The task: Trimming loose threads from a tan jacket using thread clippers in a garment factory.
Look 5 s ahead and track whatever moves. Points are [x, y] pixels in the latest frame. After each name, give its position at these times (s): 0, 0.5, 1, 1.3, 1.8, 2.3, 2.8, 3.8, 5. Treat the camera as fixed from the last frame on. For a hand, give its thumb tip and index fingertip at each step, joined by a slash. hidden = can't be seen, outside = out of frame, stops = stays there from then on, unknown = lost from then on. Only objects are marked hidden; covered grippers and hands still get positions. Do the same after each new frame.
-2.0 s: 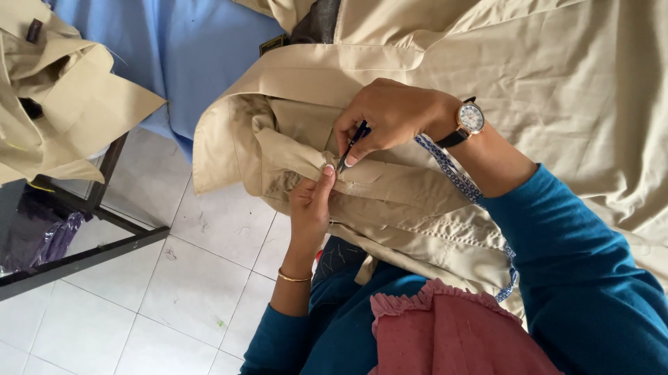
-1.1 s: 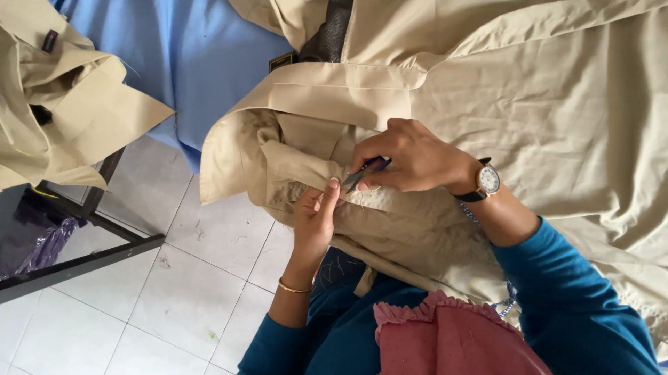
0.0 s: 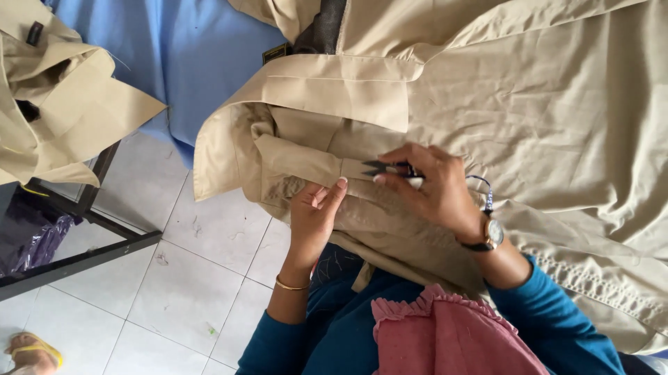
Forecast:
black thread clippers with blue-white cord: [392, 171] [388, 188] [375, 178] [374, 176] [375, 176] [373, 177] [386, 181] [375, 181] [414, 180]
tan collared jacket: [459, 130] [464, 137] [467, 141] stops
left hand: [339, 187]/[340, 195] [353, 186]/[346, 180] [352, 177]/[353, 178] [355, 178]/[355, 180] [358, 179]/[358, 181] [358, 181]/[356, 183] [368, 227]/[358, 218] [357, 199]/[360, 200] [279, 277]/[271, 267]
right hand: [371, 179]/[376, 156] [374, 196]/[382, 180] [377, 180]/[379, 176] [375, 179]/[378, 177] [382, 180]/[381, 178] [387, 185]/[380, 181] [383, 184]/[390, 179] [382, 186]/[377, 180] [395, 181]/[403, 164]

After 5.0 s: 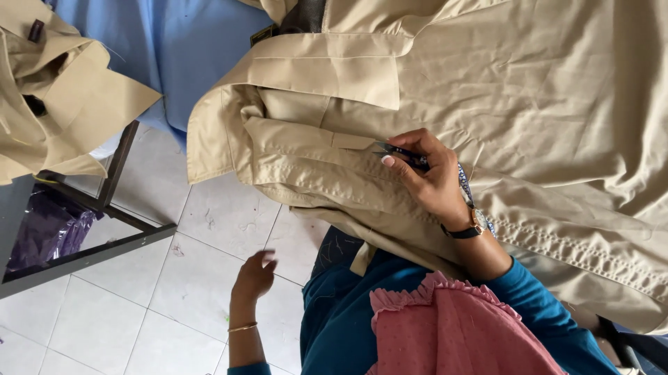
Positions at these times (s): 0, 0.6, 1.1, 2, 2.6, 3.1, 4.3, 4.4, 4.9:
black thread clippers with blue-white cord: [403, 155] [400, 156] [399, 161] [396, 159] [397, 159] [401, 158] [422, 183] [417, 184] [394, 182]
left hand: [280, 261]/[273, 252] [267, 234]/[261, 227] [266, 250]/[248, 254] [318, 198]/[315, 195] [295, 219]/[304, 225] [304, 235]/[305, 234] [374, 187]/[372, 184] stops
right hand: [383, 157]/[392, 140] [382, 161]/[392, 145] [378, 164]/[389, 148] [378, 166]/[389, 149] [380, 165]/[390, 148] [386, 162]/[394, 146] [413, 191]/[419, 173] [404, 193]/[415, 174] [402, 185]/[401, 180]

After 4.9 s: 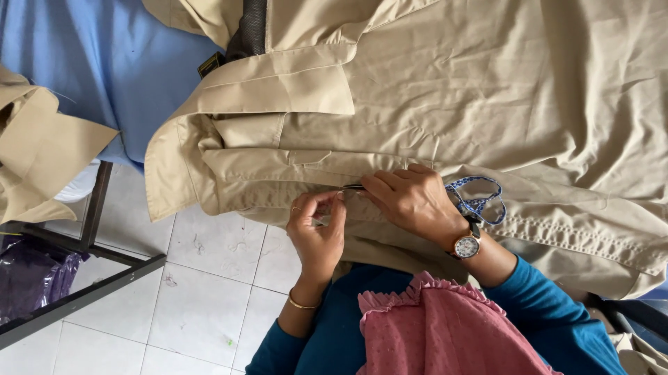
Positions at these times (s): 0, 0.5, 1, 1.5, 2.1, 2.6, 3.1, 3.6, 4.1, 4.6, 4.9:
black thread clippers with blue-white cord: [358, 187] [355, 188] [352, 187] [348, 186] [347, 186] [377, 179] [347, 176] stops
left hand: [341, 196]/[339, 196] [341, 195]/[339, 196] [335, 193]/[331, 191] [337, 192]/[334, 190] [335, 194]/[333, 194] [301, 257]/[286, 274] [316, 181]/[318, 181] [318, 181]/[324, 186] stops
right hand: [365, 189]/[364, 185] [365, 189]/[365, 188] [363, 186]/[367, 188] [363, 181]/[367, 190] [361, 182]/[366, 189] [369, 192]/[373, 173] [345, 188]/[351, 168] stops

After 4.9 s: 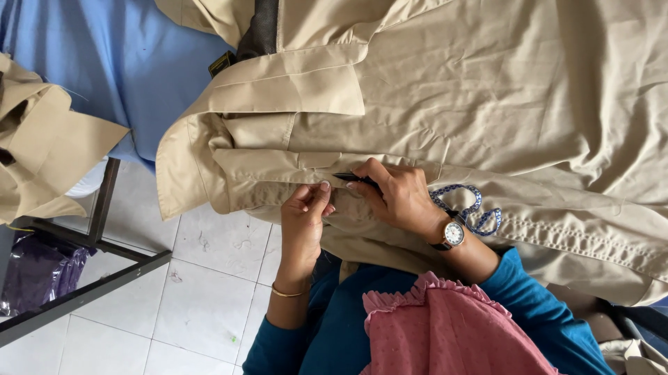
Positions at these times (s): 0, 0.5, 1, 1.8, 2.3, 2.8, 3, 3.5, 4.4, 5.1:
black thread clippers with blue-white cord: [357, 178] [359, 179] [357, 177] [355, 187] [398, 165] [515, 173] [608, 181] [482, 187] [403, 184] [401, 185]
left hand: [327, 184]/[330, 186] [327, 185]/[331, 188] [327, 185]/[330, 187] [326, 185]/[330, 188] [334, 170]/[337, 187] [290, 268]/[286, 278] [309, 268]/[290, 273] [395, 189]/[390, 184] [375, 182]/[371, 187] [375, 185]/[370, 189]
right hand: [355, 183]/[360, 172] [355, 186]/[362, 172] [355, 185]/[361, 173] [356, 187]/[359, 182] [390, 172]/[394, 158] [514, 153]/[516, 150] [586, 168]/[615, 175] [464, 186]/[481, 171] [400, 191]/[409, 181] [397, 193]/[406, 178]

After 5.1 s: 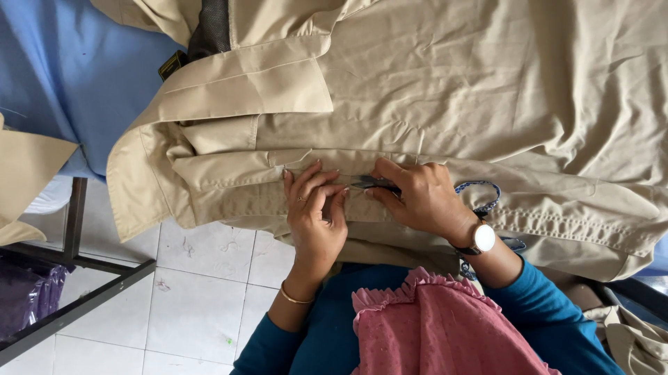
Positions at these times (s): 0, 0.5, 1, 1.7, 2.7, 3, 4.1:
black thread clippers with blue-white cord: [375, 183] [376, 184] [372, 183] [423, 159] [375, 185] [373, 186] [438, 175]
left hand: [347, 186]/[342, 191] [347, 188]/[343, 192] [350, 189]/[345, 194] [349, 196]/[341, 178] [352, 184]/[348, 188] [351, 183]/[349, 189] [376, 187]/[371, 181]
right hand: [372, 192]/[380, 176] [373, 190]/[380, 177] [371, 191]/[378, 178] [417, 167]/[418, 155] [374, 195]/[383, 176] [370, 194]/[379, 177] [420, 185]/[436, 164]

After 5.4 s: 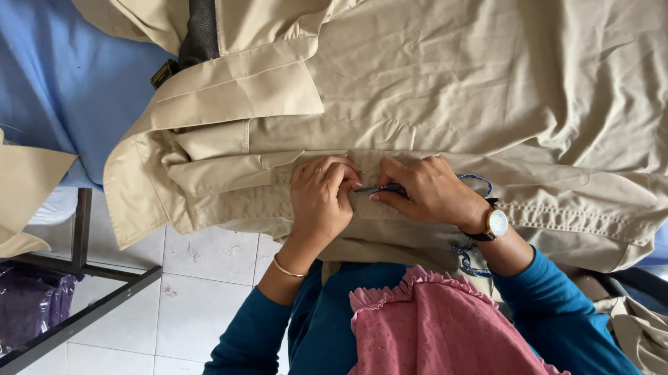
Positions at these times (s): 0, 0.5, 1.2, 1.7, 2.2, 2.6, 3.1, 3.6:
black thread clippers with blue-white cord: [380, 190] [385, 183] [372, 185] [420, 203] [450, 184] [452, 182] [464, 175] [461, 170]
left hand: [361, 174]/[351, 184] [358, 172]/[348, 179] [361, 172]/[348, 179] [293, 230]/[287, 257] [370, 212]/[361, 194] [349, 208]/[349, 207] [302, 261]/[301, 264] [340, 257]/[335, 236]
right hand: [375, 194]/[386, 180] [379, 196]/[387, 177] [369, 194]/[377, 179] [414, 215]/[419, 198] [443, 192]/[446, 175] [447, 190]/[452, 175] [465, 180]/[471, 174] [466, 177]/[469, 168]

